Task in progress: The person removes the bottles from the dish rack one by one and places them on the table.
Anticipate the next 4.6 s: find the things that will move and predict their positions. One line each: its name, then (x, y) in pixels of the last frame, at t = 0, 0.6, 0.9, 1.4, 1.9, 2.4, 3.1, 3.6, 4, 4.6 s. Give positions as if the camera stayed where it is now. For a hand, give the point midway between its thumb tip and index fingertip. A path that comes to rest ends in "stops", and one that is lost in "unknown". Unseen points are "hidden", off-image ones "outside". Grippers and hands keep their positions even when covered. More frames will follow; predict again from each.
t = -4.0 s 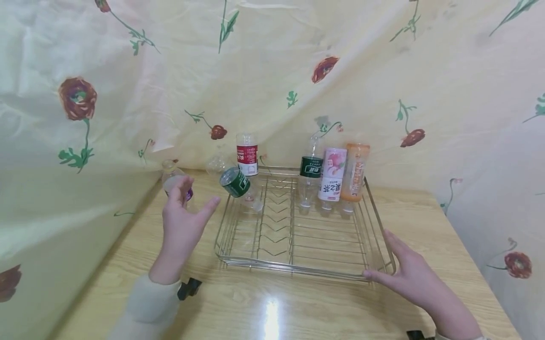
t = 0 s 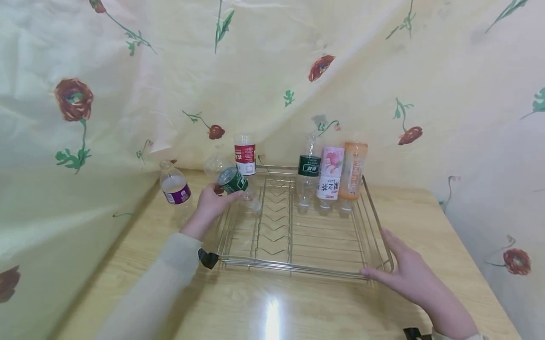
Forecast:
large clear bottle with green label: (233, 180) (233, 180) (234, 181) (233, 182) (231, 180) (232, 178) (234, 178) (239, 178) (244, 180) (248, 184)
left hand: (240, 188) (238, 183) (240, 183) (241, 183) (238, 181) (239, 179) (242, 179) (247, 180) (251, 182) (257, 187)

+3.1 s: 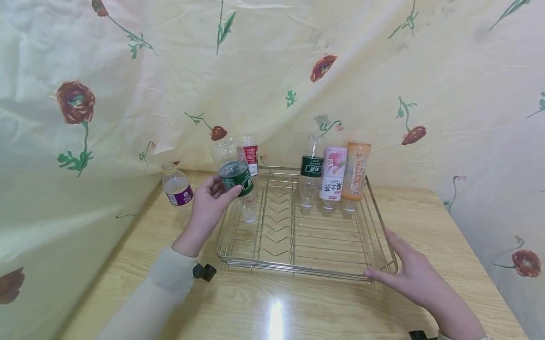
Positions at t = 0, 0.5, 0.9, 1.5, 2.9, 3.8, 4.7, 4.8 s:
large clear bottle with green label: (236, 179) (241, 179) (246, 181) (251, 184) (265, 198) (270, 205) (274, 211) (274, 212)
left hand: (244, 180) (249, 181) (253, 183) (259, 188) (272, 201) (277, 209) (281, 214) (282, 215)

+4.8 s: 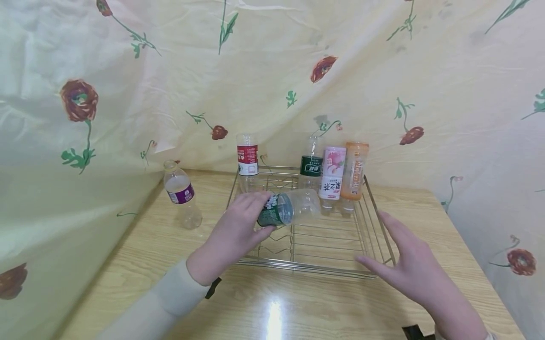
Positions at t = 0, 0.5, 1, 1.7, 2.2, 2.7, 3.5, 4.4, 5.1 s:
large clear bottle with green label: (274, 210) (277, 213) (279, 216) (283, 221) (287, 225) (290, 228) (295, 231) (311, 224) (329, 218)
left hand: (282, 213) (286, 215) (290, 218) (297, 222) (299, 226) (301, 228) (305, 231) (292, 224) (276, 225)
right hand: (376, 234) (363, 230) (349, 228) (326, 229) (317, 231) (312, 233) (311, 234) (329, 228) (348, 224)

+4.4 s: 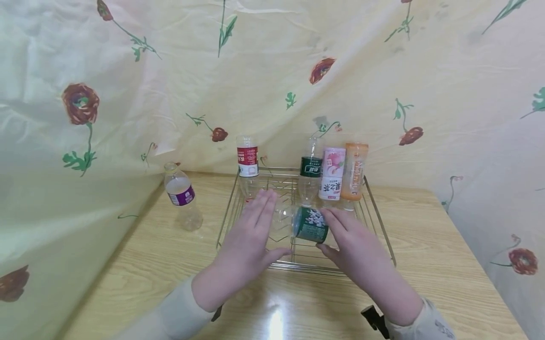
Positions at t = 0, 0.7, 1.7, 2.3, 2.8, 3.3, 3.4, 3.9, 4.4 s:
large clear bottle with green label: (311, 225) (329, 218) (351, 210) (357, 207) (365, 204) (376, 202) (377, 201) (382, 200) (392, 199)
left hand: (292, 225) (276, 225) (256, 229) (250, 231) (248, 231) (244, 232) stops
right hand: (329, 228) (348, 224) (370, 216) (375, 214) (381, 213) (391, 211) (391, 211) (395, 206) (404, 207)

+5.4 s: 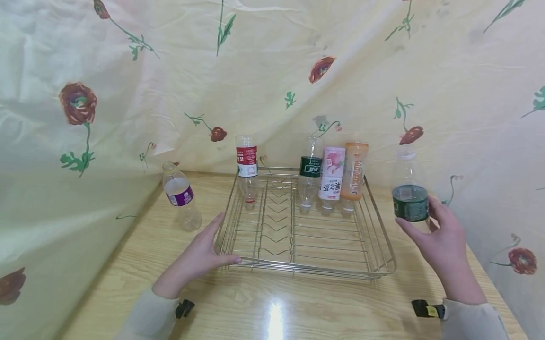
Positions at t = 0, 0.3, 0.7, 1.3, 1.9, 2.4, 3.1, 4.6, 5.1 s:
large clear bottle with green label: (410, 202) (412, 206) (415, 211) (415, 217) (412, 220) (409, 223) (408, 224) stops
right hand: (418, 207) (415, 214) (418, 216) (420, 221) (416, 225) (414, 227) (424, 226) (461, 200) unknown

